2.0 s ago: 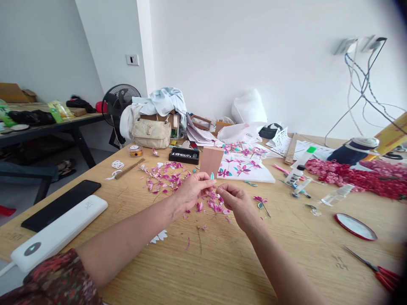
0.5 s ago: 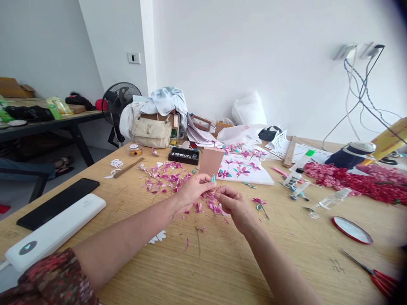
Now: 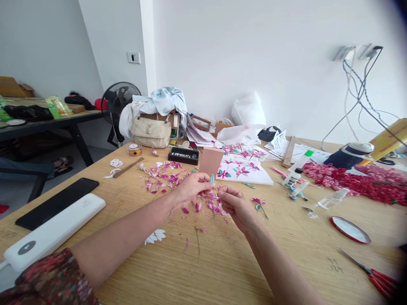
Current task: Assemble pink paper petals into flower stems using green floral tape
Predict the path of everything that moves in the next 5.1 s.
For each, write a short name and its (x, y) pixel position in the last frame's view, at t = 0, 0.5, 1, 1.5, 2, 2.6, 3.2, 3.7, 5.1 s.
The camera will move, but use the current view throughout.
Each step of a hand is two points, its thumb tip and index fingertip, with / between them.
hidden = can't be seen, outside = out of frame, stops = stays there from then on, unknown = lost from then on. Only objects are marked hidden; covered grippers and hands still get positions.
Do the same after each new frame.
thin wire stem with teal leaf: (214, 184) (211, 182) (211, 181) (209, 181) (209, 180) (209, 181) (210, 179) (210, 180) (209, 176)
left hand: (218, 186)/(211, 187) (216, 183)/(211, 185) (216, 182)/(209, 185) (215, 181)/(209, 184) (214, 180)/(209, 183) (214, 181)/(207, 184) (214, 179)/(207, 182) (214, 180)/(208, 182) (214, 175)/(207, 179)
right hand: (217, 191)/(221, 196) (217, 190)/(220, 198) (217, 189)/(219, 197) (216, 190)/(217, 198) (214, 192)/(213, 199) (217, 190)/(219, 198) (220, 189)/(220, 199) (214, 191)/(215, 198) (224, 190)/(221, 190)

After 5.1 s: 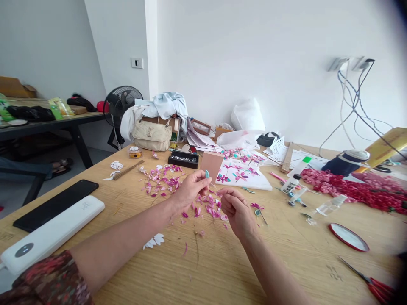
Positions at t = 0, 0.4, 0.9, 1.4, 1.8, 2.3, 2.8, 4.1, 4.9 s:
thin wire stem with teal leaf: (209, 180) (208, 180) (209, 181) (208, 181) (208, 182) (208, 182) (211, 188) (214, 195) (214, 192)
left hand: (214, 179)/(207, 183) (213, 179)/(208, 184) (213, 179)/(209, 185) (213, 179)/(206, 184) (213, 180)/(207, 183) (209, 182)/(204, 186) (218, 190)/(212, 193) (220, 198)/(212, 199) (223, 194)/(214, 197)
right hand: (224, 194)/(221, 194) (214, 195)/(213, 198) (210, 196)/(210, 201) (215, 195)/(215, 200) (218, 192)/(218, 196) (212, 201)/(209, 205) (227, 190)/(226, 194) (231, 189)/(230, 194) (247, 186)/(241, 184)

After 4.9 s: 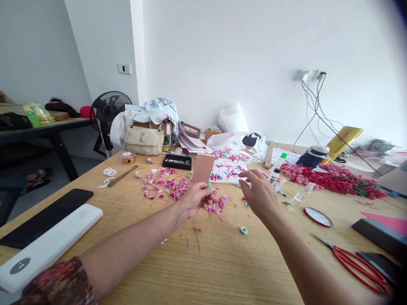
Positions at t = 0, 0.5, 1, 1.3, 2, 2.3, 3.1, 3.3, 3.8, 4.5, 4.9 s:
thin wire stem with teal leaf: (210, 188) (209, 187) (218, 198) (229, 204) (228, 202) (228, 202) (231, 201) (231, 201) (233, 201) (250, 219) (269, 213)
left hand: (217, 189)/(210, 193) (217, 189)/(211, 191) (224, 202)/(219, 203) (234, 208)/(229, 206) (235, 204)/(229, 205) (234, 203)/(229, 206) (242, 200)/(234, 206) (241, 201)/(233, 206) (238, 203)/(233, 206) (256, 201)/(257, 221) (242, 211)/(238, 217)
right hand: (237, 181)/(232, 179) (222, 191)/(220, 191) (236, 189)/(239, 194) (235, 191)/(234, 192) (234, 210)/(231, 214) (234, 209)/(231, 211) (232, 203)/(235, 208) (234, 205)/(232, 211) (243, 204)/(241, 213) (265, 216)/(268, 228) (289, 215)/(289, 224)

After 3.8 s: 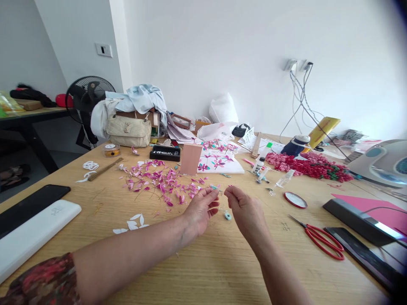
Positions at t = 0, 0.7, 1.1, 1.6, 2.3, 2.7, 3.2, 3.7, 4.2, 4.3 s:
thin wire stem with teal leaf: (218, 190) (232, 206) (251, 199) (237, 198) (238, 193) (231, 194) (221, 189) stops
left hand: (221, 191)/(217, 194) (238, 189)/(238, 207) (226, 199)/(222, 205) (240, 187)/(246, 198) (244, 197)/(238, 202) (235, 195)/(229, 199) (224, 187)/(220, 193) (223, 192)/(220, 197) stops
right hand: (227, 192)/(225, 200) (246, 202)/(248, 213) (269, 200)/(268, 208) (254, 198)/(247, 206) (247, 194)/(248, 204) (244, 187)/(245, 197) (231, 195)/(225, 194) (229, 196)/(219, 197) (223, 187)/(222, 194) (223, 188)/(222, 194)

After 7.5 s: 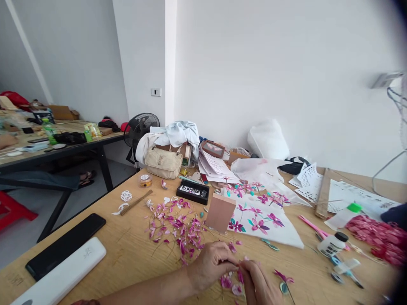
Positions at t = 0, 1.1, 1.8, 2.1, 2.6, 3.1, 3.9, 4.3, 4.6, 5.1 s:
thin wire stem with teal leaf: (238, 265) (237, 242) (245, 255) (240, 249) (241, 252) (247, 257) (243, 259) (244, 250) (243, 248) (235, 246)
left hand: (242, 270)/(244, 267) (239, 246)/(234, 249) (243, 255)/(246, 265) (243, 251)/(239, 254) (242, 255)/(238, 259) (247, 257)/(248, 267) (245, 259)/(239, 262) (243, 251)/(247, 258) (244, 250)/(245, 257) (239, 245)/(235, 248)
right hand: (245, 269)/(239, 271) (251, 260)/(236, 244) (251, 254)/(251, 264) (267, 255)/(263, 252) (261, 269)/(246, 264) (256, 257)/(255, 269) (257, 268)/(247, 269) (251, 252)/(249, 261) (250, 251)/(247, 259) (265, 260)/(258, 254)

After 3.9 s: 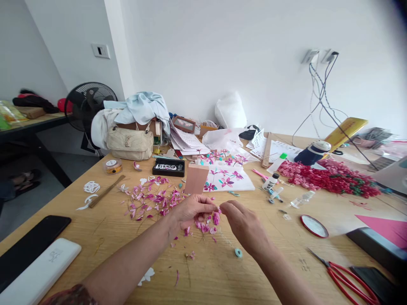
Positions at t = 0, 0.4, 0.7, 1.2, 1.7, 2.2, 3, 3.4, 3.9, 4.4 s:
thin wire stem with teal leaf: (218, 208) (217, 202) (217, 201) (211, 201) (217, 207) (216, 204) (220, 207) (215, 203) (219, 208) (219, 206)
left hand: (219, 208)/(214, 211) (217, 203)/(220, 207) (217, 202)/(218, 207) (214, 199)/(210, 203) (218, 207)/(214, 210) (218, 204)/(216, 210) (220, 207)/(222, 214) (216, 204)/(211, 208) (221, 209)/(219, 214) (220, 207)/(224, 210)
right hand: (228, 211)/(220, 214) (222, 202)/(221, 208) (222, 201)/(220, 208) (233, 203)/(228, 201) (230, 211)/(220, 212) (231, 201)/(229, 204) (224, 205)/(225, 214) (226, 212)/(216, 204) (224, 206)/(223, 214) (223, 203)/(222, 210)

